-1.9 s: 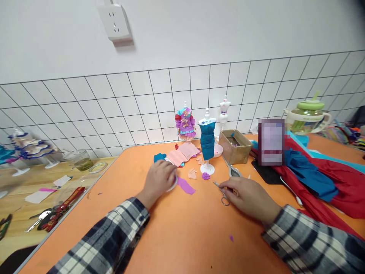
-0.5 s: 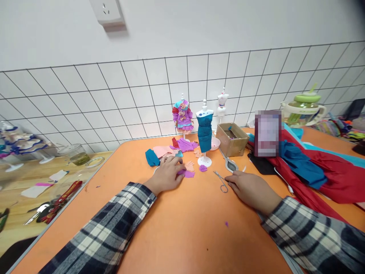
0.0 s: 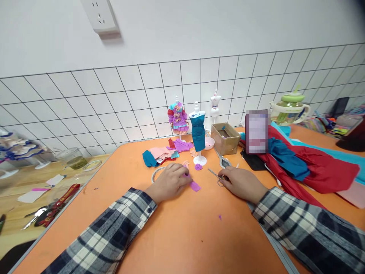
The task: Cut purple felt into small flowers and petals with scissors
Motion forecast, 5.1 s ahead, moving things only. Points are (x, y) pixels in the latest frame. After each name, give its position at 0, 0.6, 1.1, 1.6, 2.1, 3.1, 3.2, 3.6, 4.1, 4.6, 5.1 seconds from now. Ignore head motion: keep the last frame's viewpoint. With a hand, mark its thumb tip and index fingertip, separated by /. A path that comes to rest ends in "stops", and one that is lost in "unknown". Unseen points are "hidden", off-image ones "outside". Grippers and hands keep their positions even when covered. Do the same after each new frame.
purple felt strip: (193, 184) (175, 178) (179, 173) (181, 180) (179, 172) stops
white tape roll: (160, 176) (166, 173) (166, 174) (172, 175) stops
small metal scissors: (217, 177) (212, 177) (209, 178) (206, 179) (203, 180) stops
thin white tape strip: hidden hidden hidden hidden (232, 171) (215, 182) (212, 186) (207, 182) (204, 184) (205, 186) (199, 181)
left hand: (189, 182)/(193, 181) (171, 182)/(170, 182) (173, 183)/(170, 180) (171, 182)/(172, 183) (165, 178)/(171, 177) (207, 192)/(203, 175) (211, 185)/(205, 179) (199, 177)/(200, 181) (202, 184)/(198, 164) (203, 189)/(204, 190) (196, 177)/(199, 181)
right hand: (222, 178)/(221, 179) (219, 178)/(216, 179) (183, 189)/(179, 181) (185, 193)/(180, 186) (240, 168)/(233, 170) (212, 180)/(212, 181) (208, 185)/(208, 184) (206, 180)/(204, 179) (206, 185)/(208, 185) (211, 190)/(208, 192) (206, 198)/(204, 201)

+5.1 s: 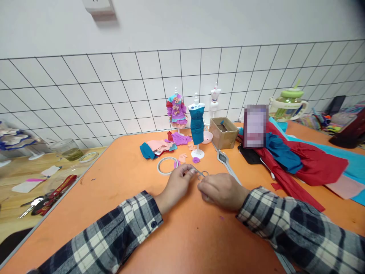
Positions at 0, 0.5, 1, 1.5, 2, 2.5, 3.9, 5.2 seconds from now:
thin white tape strip: (196, 174) hidden hidden hidden (202, 180) (204, 181) stops
left hand: (193, 170)/(196, 174) (201, 179)/(202, 182) (201, 183)/(203, 185) (203, 186)/(204, 188) (201, 181)/(199, 182) (202, 182)/(199, 183) (202, 189)/(206, 193) (201, 186)/(205, 187)
right hand: (202, 190)/(200, 193) (227, 158)/(227, 162) (233, 167)/(230, 171) (232, 158)/(229, 158) (206, 180)/(203, 182) (204, 181)/(204, 185) (206, 178)/(210, 181) (205, 183)/(204, 185)

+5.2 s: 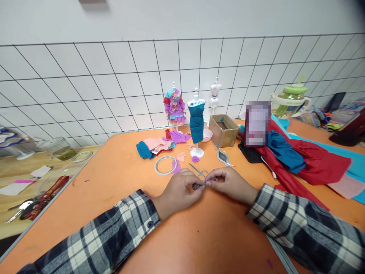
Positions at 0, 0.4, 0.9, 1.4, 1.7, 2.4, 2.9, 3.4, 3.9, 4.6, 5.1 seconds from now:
thin white tape strip: (204, 183) (205, 178) (203, 176) (203, 175) (204, 173) (201, 178) (202, 174) (201, 176) (204, 179) (207, 183) (207, 185)
left hand: (201, 187)/(205, 189) (203, 185)/(206, 188) (202, 182)/(205, 186) (201, 178)/(203, 181) (200, 179)/(205, 181) (195, 183)/(200, 184) (197, 181)/(204, 185) (200, 180)/(205, 187) (199, 185)/(205, 187) (202, 190)/(211, 192) (201, 189)/(210, 190)
right hand: (205, 184)/(204, 186) (207, 177)/(206, 178) (207, 179)/(204, 180) (206, 176)/(204, 178) (207, 177)/(204, 178) (205, 180)/(200, 181) (213, 172)/(208, 171) (205, 179)/(203, 178) (205, 177)/(206, 179) (206, 172)/(209, 174) (236, 124)/(234, 123)

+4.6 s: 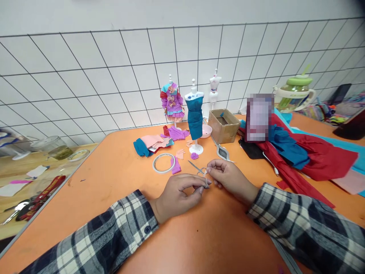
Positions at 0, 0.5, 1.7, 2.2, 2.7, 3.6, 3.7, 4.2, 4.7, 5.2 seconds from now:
left hand: (201, 188)/(210, 190) (200, 187)/(209, 188) (201, 180)/(203, 183) (201, 180)/(204, 184) (200, 180)/(203, 182) (201, 178)/(204, 182) (200, 179)/(204, 183) (203, 190)/(207, 166) (206, 200)/(214, 189) (221, 198)/(221, 189)
right hand: (205, 169)/(208, 171) (237, 118)/(234, 117) (207, 183)/(195, 177) (208, 181)/(204, 182) (207, 175)/(208, 180) (206, 178)/(201, 179) (206, 179)/(202, 181) (227, 165)/(220, 166) (236, 170)/(234, 174) (233, 166)/(232, 167)

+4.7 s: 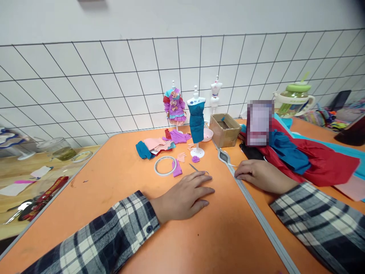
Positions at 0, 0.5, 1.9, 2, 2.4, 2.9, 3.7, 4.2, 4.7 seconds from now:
left hand: (208, 204)/(216, 193) (223, 202)/(223, 193) (233, 183)/(233, 182) (234, 184)/(232, 184) (231, 193)/(227, 195) (231, 194)/(232, 198) (227, 185)/(228, 187) (224, 182)/(226, 184) (241, 210)/(233, 194)
right hand: (237, 174)/(236, 178) (234, 170)/(233, 171) (236, 178)/(240, 179) (236, 179)/(243, 182) (233, 187)/(242, 192) (232, 190)/(241, 193) (236, 175)/(229, 169) (237, 172)/(234, 175) (240, 174)/(235, 177)

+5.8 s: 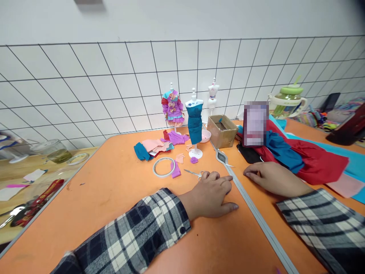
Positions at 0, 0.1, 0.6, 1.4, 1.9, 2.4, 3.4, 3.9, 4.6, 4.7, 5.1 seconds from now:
purple felt strip: (176, 170) (176, 170) (176, 170) (179, 187) (183, 187) (192, 193) (191, 191) (190, 188) (192, 180) stops
small metal scissors: (196, 174) (196, 174) (196, 174) (196, 174) (199, 171) (214, 170) stops
left hand: (239, 210)/(228, 195) (239, 210)/(229, 194) (171, 183)/(171, 180) (170, 183)/(177, 178) (177, 189)/(182, 183) (180, 204)/(190, 185) (177, 205)/(182, 176) (182, 190)/(179, 187) (200, 200)/(196, 198) (200, 196)/(197, 198) (196, 195)/(196, 195)
right hand: (249, 172)/(245, 175) (247, 170)/(243, 172) (224, 184)/(217, 181) (190, 197)/(180, 195) (211, 177)/(205, 177) (195, 204)/(191, 201) (202, 178)/(198, 174) (201, 198)/(201, 201) (201, 196)/(205, 199) (201, 195)/(206, 199) (201, 194)/(200, 193)

